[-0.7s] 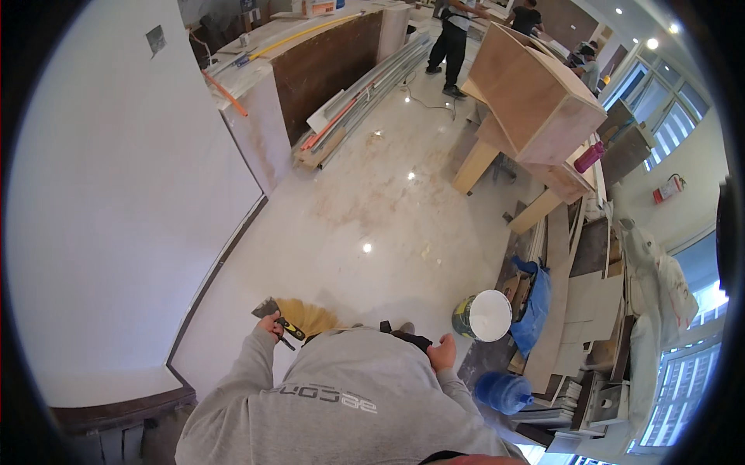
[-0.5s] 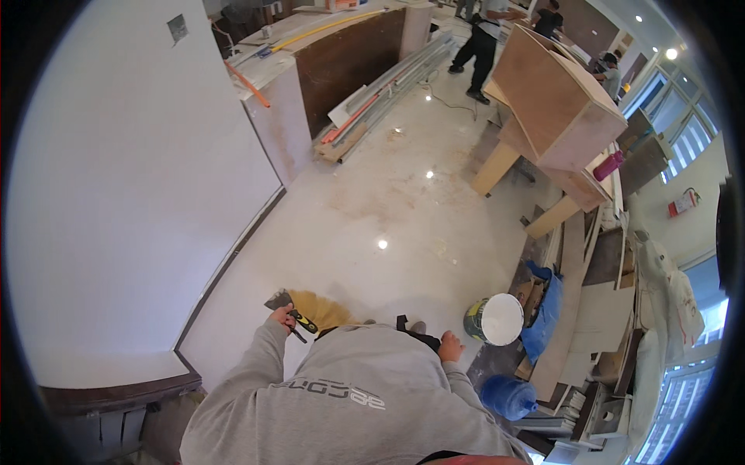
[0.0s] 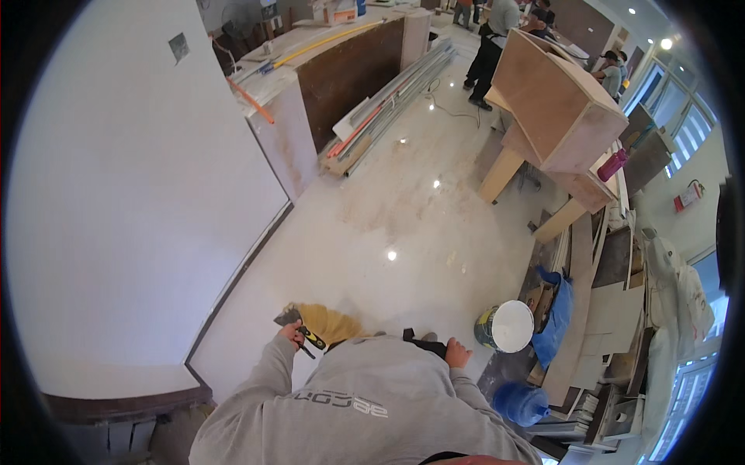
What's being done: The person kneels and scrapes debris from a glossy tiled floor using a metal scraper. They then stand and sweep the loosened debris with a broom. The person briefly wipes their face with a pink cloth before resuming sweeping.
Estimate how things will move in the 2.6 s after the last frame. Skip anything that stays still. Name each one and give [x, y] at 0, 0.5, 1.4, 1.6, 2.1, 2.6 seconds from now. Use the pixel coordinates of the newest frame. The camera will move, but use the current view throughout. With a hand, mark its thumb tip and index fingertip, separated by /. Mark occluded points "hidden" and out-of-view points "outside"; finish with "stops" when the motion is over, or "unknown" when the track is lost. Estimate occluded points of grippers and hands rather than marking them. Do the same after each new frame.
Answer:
metal scraper with black and yellow handle: [299, 327] [299, 324] [302, 330] [301, 333] [335, 322] [377, 354]
yellow-bristled broom: [327, 324] [326, 323] [328, 320] [329, 319] [350, 314] [369, 315]
left hand: [299, 320]/[298, 325] [299, 316]/[298, 321] [301, 323]/[299, 329] [300, 325]/[299, 331] [336, 315]/[335, 322] [377, 348]/[381, 353]
right hand: [450, 347]/[450, 345] [450, 350]/[450, 348] [457, 344]/[459, 340] [457, 351]/[458, 342] [441, 300]/[438, 298] [404, 366]/[394, 368]

